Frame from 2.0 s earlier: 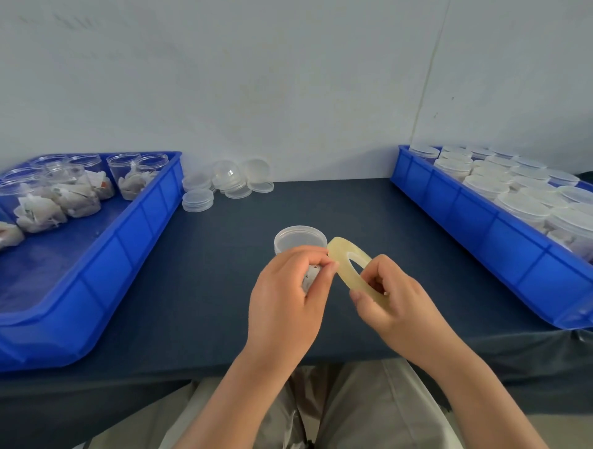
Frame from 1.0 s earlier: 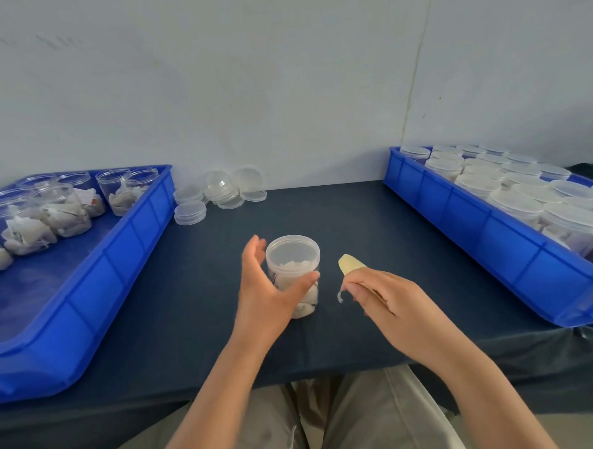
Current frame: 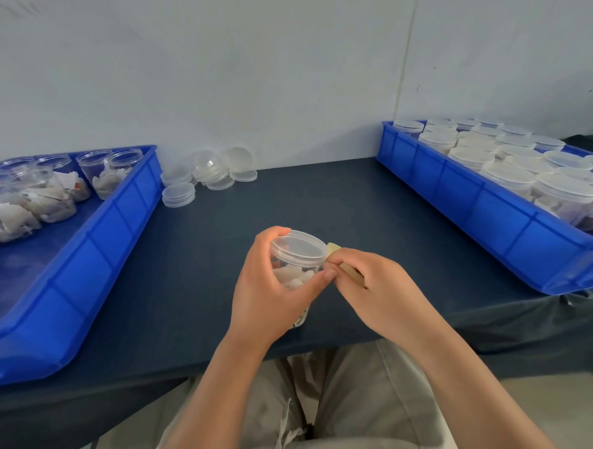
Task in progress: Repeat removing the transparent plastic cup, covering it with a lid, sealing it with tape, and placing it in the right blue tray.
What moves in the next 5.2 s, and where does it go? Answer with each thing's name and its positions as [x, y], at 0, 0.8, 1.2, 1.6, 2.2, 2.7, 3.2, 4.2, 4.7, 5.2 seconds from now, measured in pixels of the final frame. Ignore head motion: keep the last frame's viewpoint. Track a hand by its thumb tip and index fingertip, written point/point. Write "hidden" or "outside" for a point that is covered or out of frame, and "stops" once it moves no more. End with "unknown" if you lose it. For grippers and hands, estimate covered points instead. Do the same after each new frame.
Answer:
clear plastic cup with white packets: [296, 276] [292, 282] [291, 291] [294, 297] [286, 285] [285, 287] [284, 285] [292, 292] [289, 288] [279, 291]
yellowish tape roll: [346, 263] [349, 276] [347, 268] [349, 270] [334, 271] [342, 265] [339, 272] [351, 273] [343, 272] [337, 268]
left hand: [334, 272]/[292, 232] [303, 261]/[287, 232] [293, 249]/[291, 229] [288, 249]/[299, 249] [307, 252]/[273, 224] [289, 248]/[289, 229] [278, 248]/[276, 229] [285, 242]/[307, 242] [317, 261]/[289, 223] [270, 245]/[280, 234]
right hand: [333, 268]/[329, 277] [329, 269]/[318, 263] [345, 264]/[335, 250] [332, 268]/[316, 242] [319, 272]/[317, 242] [333, 270]/[322, 247] [322, 271]/[316, 241] [330, 273]/[321, 252] [321, 271]/[317, 252] [331, 272]/[319, 247]

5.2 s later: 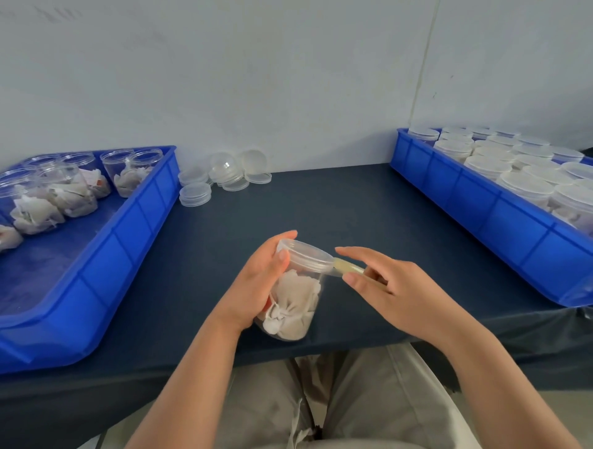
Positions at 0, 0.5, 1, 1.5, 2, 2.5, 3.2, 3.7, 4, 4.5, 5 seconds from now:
clear plastic cup with white packets: [296, 291] [300, 292] [291, 286] [294, 286] [303, 285] [293, 286] [301, 279] [301, 272] [291, 278] [297, 286] [305, 291]
yellowish tape roll: [354, 270] [357, 277] [342, 278] [363, 270] [365, 257] [356, 272] [355, 269] [348, 274] [339, 278] [349, 272] [354, 269]
left hand: [289, 246]/[297, 236] [286, 255]/[292, 231] [312, 268]/[282, 235] [305, 252]/[304, 244] [291, 248]/[298, 226] [298, 263]/[285, 229] [296, 260]/[288, 227] [335, 283]/[283, 216] [306, 255]/[281, 209] [318, 276]/[293, 250] [335, 281]/[299, 254]
right hand: [349, 275]/[337, 250] [341, 275]/[335, 252] [321, 288]/[320, 243] [349, 277]/[339, 242] [341, 271]/[328, 250] [332, 286]/[325, 244] [331, 278]/[328, 245] [328, 282]/[324, 253] [331, 282]/[333, 257] [339, 276]/[328, 283] [342, 268]/[333, 273]

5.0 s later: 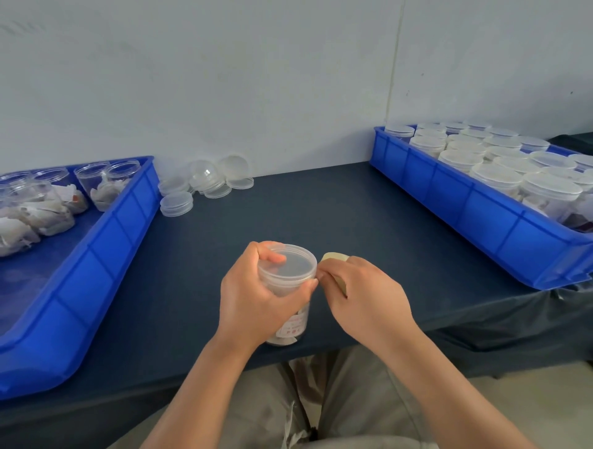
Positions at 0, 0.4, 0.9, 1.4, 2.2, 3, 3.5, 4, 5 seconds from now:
clear plastic cup with white packets: [287, 294] [275, 281] [280, 293] [283, 291] [291, 301] [289, 296] [296, 300] [390, 218] [582, 176]
yellowish tape roll: [336, 268] [319, 261] [354, 256] [356, 265] stops
left hand: [317, 283]/[279, 258] [302, 272]/[266, 250] [300, 286]/[269, 251] [297, 285]/[268, 246] [301, 278]/[285, 251] [287, 269]/[281, 239] [285, 272]/[283, 242] [235, 254]/[273, 254] [259, 262]/[283, 265]
right hand: [324, 269]/[316, 274] [313, 254]/[308, 265] [326, 262]/[315, 257] [324, 282]/[324, 246] [307, 280]/[316, 266] [297, 280]/[307, 256] [274, 317]/[302, 252] [383, 216]/[413, 161] [581, 175]/[574, 129]

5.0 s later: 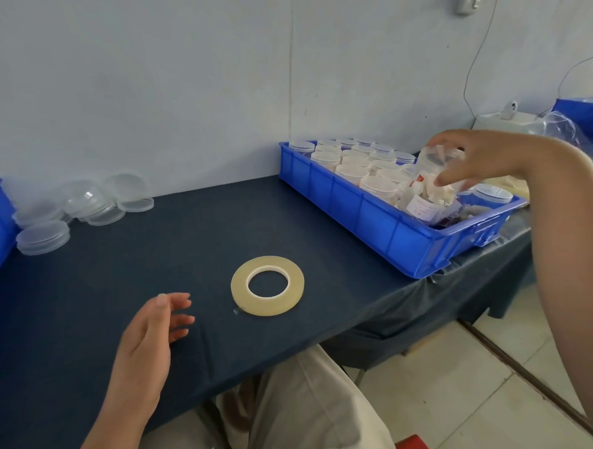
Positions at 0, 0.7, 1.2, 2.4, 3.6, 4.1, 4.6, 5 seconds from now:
clear plastic cup with white packets: [433, 185] [414, 202] [416, 199] hidden hidden hidden hidden hidden
clear plastic cup with white packets: hidden hidden hidden hidden [143, 318] [148, 313] [153, 310] [153, 311]
translucent round plastic lid: [43, 233] [43, 233] [43, 233] [43, 233] [43, 233] [53, 231] [67, 233] [98, 224]
left hand: [153, 300]/[186, 297] [168, 304]/[188, 299] [178, 305]/[193, 300] outside [139, 336]/[128, 333] [72, 240]/[39, 230] [74, 238]/[41, 231] [106, 227]/[93, 202]
right hand: [432, 185]/[424, 148] [415, 219]/[401, 192] [403, 205]/[416, 165] [196, 352]/[202, 367] [139, 369]/[166, 280] [132, 370]/[152, 287] [133, 377]/[145, 290] [136, 367]/[154, 294]

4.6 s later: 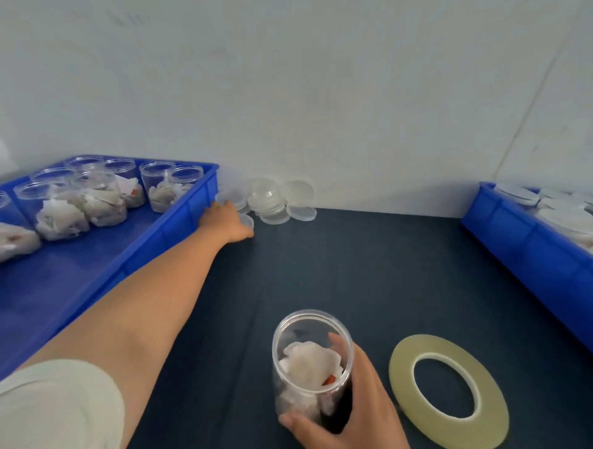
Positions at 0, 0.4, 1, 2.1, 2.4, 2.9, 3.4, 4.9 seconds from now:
clear plastic cup with white packets: [311, 368] [308, 406] outside [355, 446] outside outside outside outside
translucent round plastic lid: [243, 221] [274, 231] [331, 358] [343, 385] [319, 381] [342, 384] [332, 400] [335, 405]
left hand: [249, 230]/[228, 215] [288, 244]/[281, 211] [344, 398]/[343, 331] [410, 405]/[366, 390] [361, 427]/[367, 336] [402, 401]/[338, 335] [365, 423]/[371, 352] [360, 424]/[347, 328]
right hand: [272, 445]/[310, 340] [279, 438]/[320, 353] [275, 444]/[315, 361] [285, 428]/[301, 381] [282, 445]/[307, 360] [275, 444]/[299, 381] [278, 440]/[309, 360] outside/[340, 337]

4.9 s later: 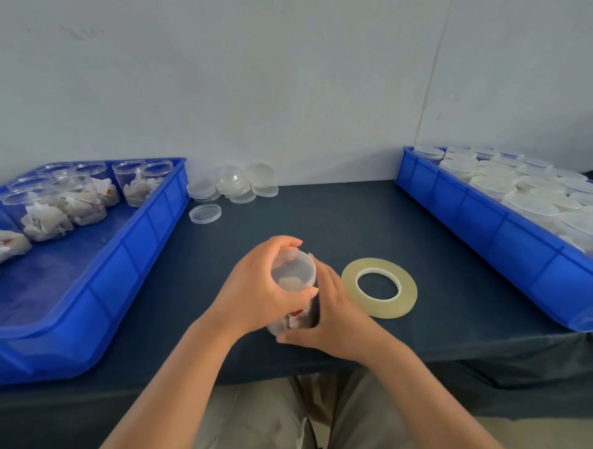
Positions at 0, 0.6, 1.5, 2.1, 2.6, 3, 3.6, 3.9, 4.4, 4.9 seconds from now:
yellowish tape roll: [379, 287] [364, 286] [337, 280] [342, 286] [357, 294] [357, 299] [359, 302] [363, 292] [360, 300] [346, 306]
clear plastic cup with white packets: [294, 296] [297, 283] [297, 283] [292, 278] [312, 311] [312, 310] [301, 310] [300, 316] [303, 320] [297, 308]
translucent round plastic lid: [292, 268] [293, 258] [293, 258] [289, 256] [315, 274] [314, 275] [306, 272] [308, 275] [312, 280] [301, 274]
left hand: [314, 293]/[301, 244] [324, 292]/[311, 246] [313, 285]/[320, 291] [314, 276]/[263, 243] [322, 292]/[303, 252] [332, 293]/[303, 257] [308, 280]/[300, 254] [301, 273]/[301, 250] [291, 279]/[294, 261] [312, 279]/[282, 249]
right hand: [277, 334]/[301, 259] [353, 302]/[375, 310] [336, 302]/[321, 288] [344, 296]/[342, 311] [342, 297]/[344, 320] [342, 298]/[342, 318] [357, 298]/[337, 289] [352, 296]/[341, 274] [340, 297]/[330, 269] [321, 318]/[325, 269]

